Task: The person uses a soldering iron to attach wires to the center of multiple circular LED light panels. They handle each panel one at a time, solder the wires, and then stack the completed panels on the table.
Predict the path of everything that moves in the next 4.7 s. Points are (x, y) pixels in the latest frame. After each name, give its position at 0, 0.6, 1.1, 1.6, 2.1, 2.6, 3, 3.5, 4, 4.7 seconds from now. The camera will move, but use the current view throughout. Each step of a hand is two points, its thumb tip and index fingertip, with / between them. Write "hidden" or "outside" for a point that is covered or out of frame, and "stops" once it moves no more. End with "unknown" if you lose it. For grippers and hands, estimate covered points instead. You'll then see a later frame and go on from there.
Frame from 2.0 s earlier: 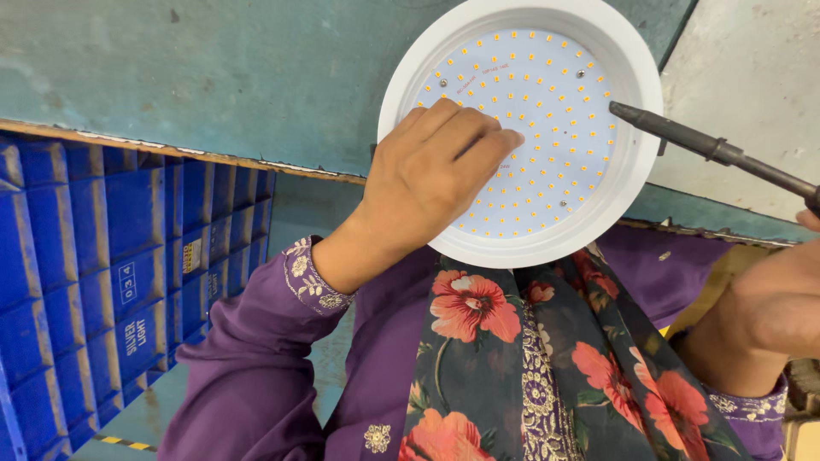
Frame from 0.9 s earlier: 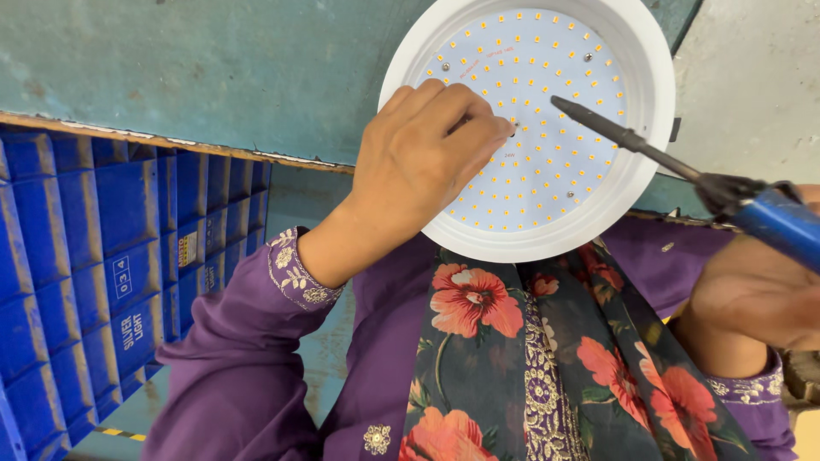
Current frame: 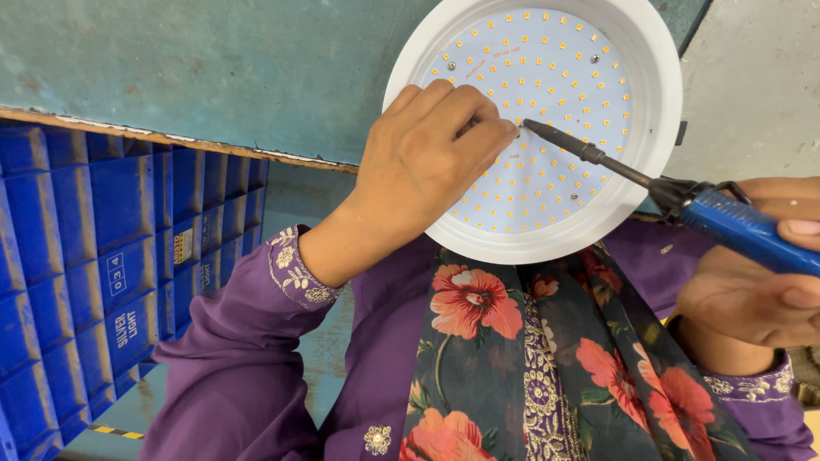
blue soldering iron: (679, 199) (677, 197) (706, 201) outside outside outside outside outside outside outside
round white LED panel: (533, 120) (534, 120) (534, 122) (525, 119) (517, 128) (483, 99) (485, 99) (478, 108) (504, 110) (500, 105)
left hand: (500, 140)/(500, 135) (500, 142)/(506, 133) (498, 145)/(506, 136) (494, 138)/(499, 132) (391, 229)/(432, 174) (560, 217)/(543, 189) (493, 121)/(501, 76) (488, 141)/(490, 125) (485, 134)/(496, 125) (486, 122)/(483, 118)
right hand: (802, 306)/(772, 257) (816, 300)/(776, 249) outside/(799, 254) outside outside (770, 140)/(699, 95) (788, 164)/(711, 112) outside outside outside

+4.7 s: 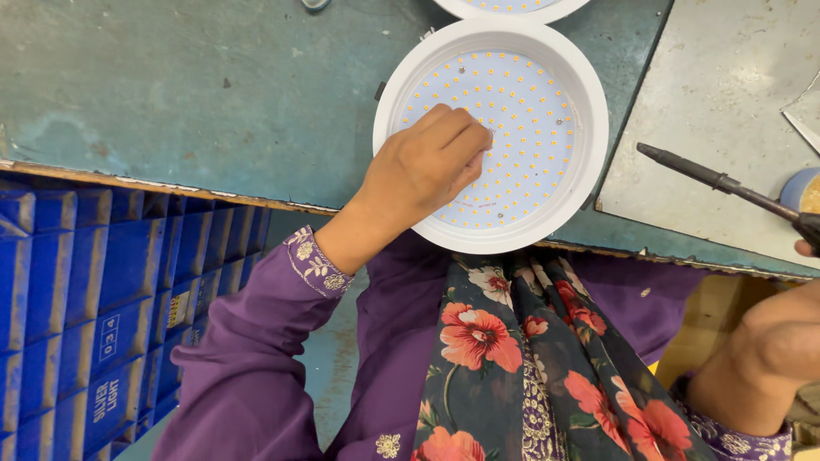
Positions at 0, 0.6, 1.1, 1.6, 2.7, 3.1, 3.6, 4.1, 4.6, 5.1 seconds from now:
blue soldering iron: (788, 215) (751, 221) (649, 208) hidden (652, 229) (742, 176) (754, 137) (804, 212) outside (787, 201)
round white LED panel: (491, 134) (487, 135) (479, 130) (475, 128) (473, 128) (443, 137) (202, 46) outside outside outside
round white LED panel: (510, 6) (510, 6) (510, 6) (510, 6) (510, 6) (510, 6) (510, 6) (510, 6) (510, 6) (549, 138)
left hand: (480, 149)/(479, 143) (478, 151)/(481, 140) (473, 150)/(475, 138) (467, 156)/(474, 140) (471, 156)/(468, 148) (452, 206)/(464, 148) (303, 154)/(308, 143) outside (516, 62)/outside (527, 266)/(563, 240)
right hand: outside/(803, 260) outside/(763, 244) (772, 280)/(737, 244) unknown

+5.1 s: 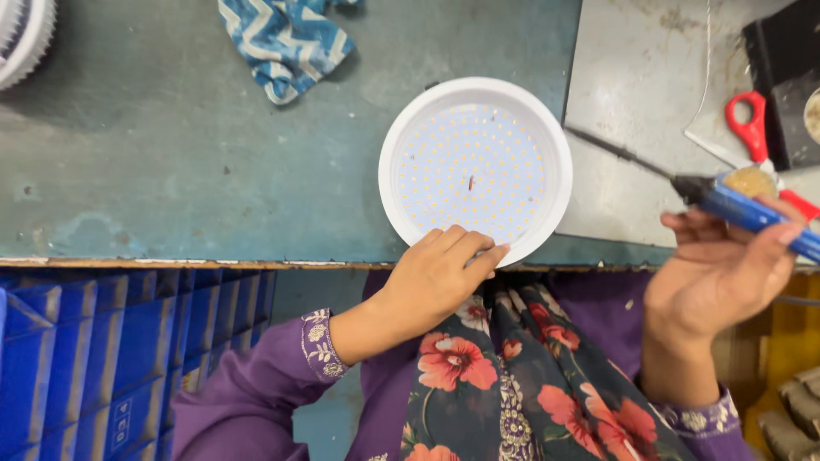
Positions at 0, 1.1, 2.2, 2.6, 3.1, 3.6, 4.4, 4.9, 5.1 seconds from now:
blue soldering iron: (694, 190) (658, 197) (651, 134) (707, 188) (739, 245) (666, 249) (596, 251) (586, 249) (580, 249)
round white LED panel: (475, 173) (467, 180) (495, 187) (497, 189) (497, 189) (487, 188) (481, 187) stops
left hand: (478, 282)/(501, 253) (442, 187)/(442, 177) (481, 198)/(482, 186) (484, 201)/(482, 191) (480, 201)/(481, 191) (457, 201)/(465, 193) (456, 203)/(460, 193) stops
right hand: (781, 254)/(735, 221) (746, 248)/(709, 219) (724, 184)/(673, 159) (788, 253)/(732, 220) (809, 298)/(745, 265) (748, 294)/(707, 259) (675, 299)/(657, 262) (659, 300)/(652, 263) (650, 299)/(645, 261)

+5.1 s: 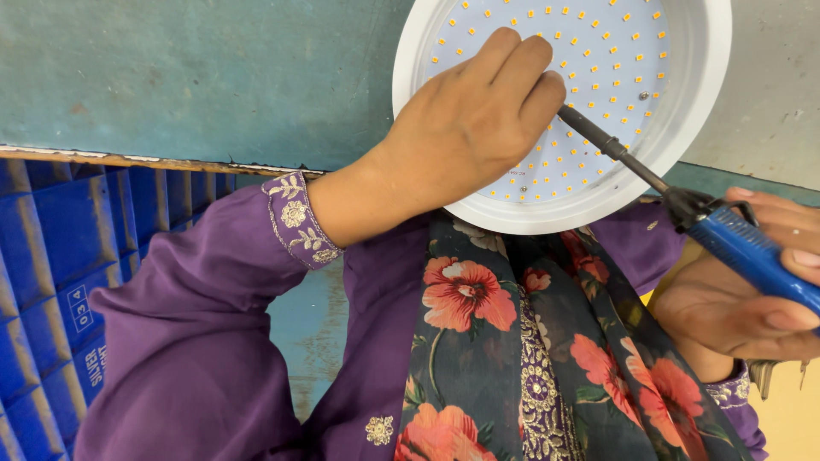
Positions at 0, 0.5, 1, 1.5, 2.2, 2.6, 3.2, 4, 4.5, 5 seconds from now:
blue soldering iron: (692, 210) (675, 215) (775, 230) outside (815, 212) outside (816, 208) (819, 185) (797, 160) (709, 148)
round white LED panel: (561, 79) (555, 80) (551, 85) (521, 44) (499, 22) (511, 20) (540, 55) (530, 53) (527, 47) (514, 50)
left hand: (521, 110)/(529, 93) (522, 110)/(525, 93) (536, 120)/(552, 88) (366, 130)/(405, 138) (475, 58)/(468, 48) (551, 194)/(594, 130) (512, 105)/(541, 47) (504, 60)/(513, 39) (493, 61)/(500, 53) (477, 70)/(492, 55)
right hand: (797, 316)/(791, 250) (766, 321)/(768, 261) outside/(810, 297) outside/(808, 267) outside/(801, 252) outside/(804, 250) outside/(798, 236) outside outside/(817, 222) (811, 251)/(781, 178)

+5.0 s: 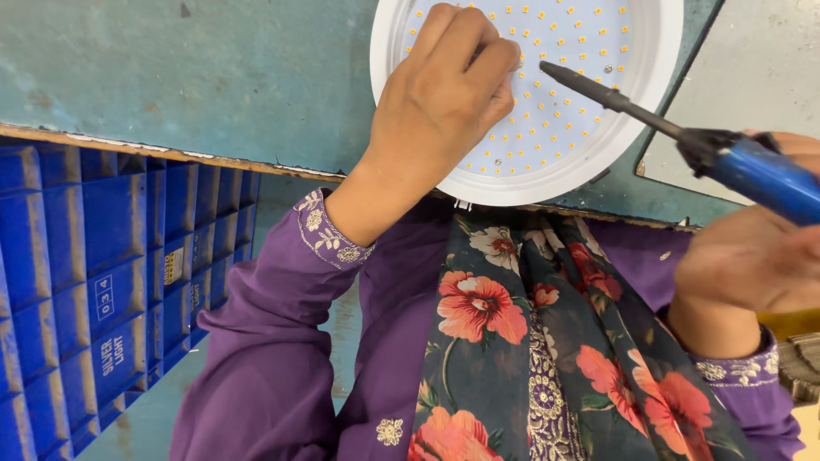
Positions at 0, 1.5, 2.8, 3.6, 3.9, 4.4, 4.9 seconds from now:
blue soldering iron: (707, 150) (669, 147) outside outside (738, 164) outside outside
round white LED panel: (527, 56) (530, 65) (242, 12) hidden hidden hidden hidden
left hand: (492, 74)/(507, 60) (495, 86)/(507, 70) (271, 158)/(279, 144) unknown
right hand: (805, 244)/(776, 178) (769, 237)/(769, 170) outside (771, 178)/(811, 176) (742, 180)/(779, 177) (755, 218)/(805, 207) (800, 210)/outside

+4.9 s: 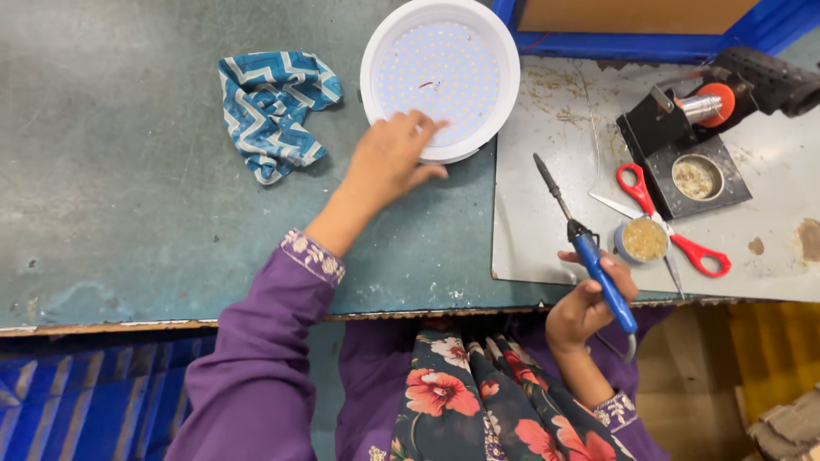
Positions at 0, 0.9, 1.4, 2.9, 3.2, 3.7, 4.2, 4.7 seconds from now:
blue soldering iron: (579, 236) (622, 250) (580, 259) (586, 251) (575, 240) (557, 233) (577, 249) (571, 234)
round white LED panel: (439, 79) (458, 260) (454, 258) (454, 258) (460, 256) (455, 259) (457, 267) (460, 265)
stack of white LED panels: (446, 128) (439, 156) stops
blue zigzag cloth: (274, 110) (274, 110) (274, 110) (313, 177) (331, 200) stops
left hand: (442, 171)/(446, 122) (415, 339)/(420, 316) (437, 268)/(436, 262) (314, 184)/(299, 176) (390, 270)/(377, 253) (456, 263)/(438, 264) (444, 270)/(443, 266) (455, 276)/(447, 249)
right hand: (592, 287)/(610, 263) (658, 309)/(667, 286) (618, 306)/(623, 286) (621, 302)/(625, 277) (611, 294)/(612, 270) (608, 287)/(597, 259) (638, 307)/(616, 272) (620, 285)/(604, 258)

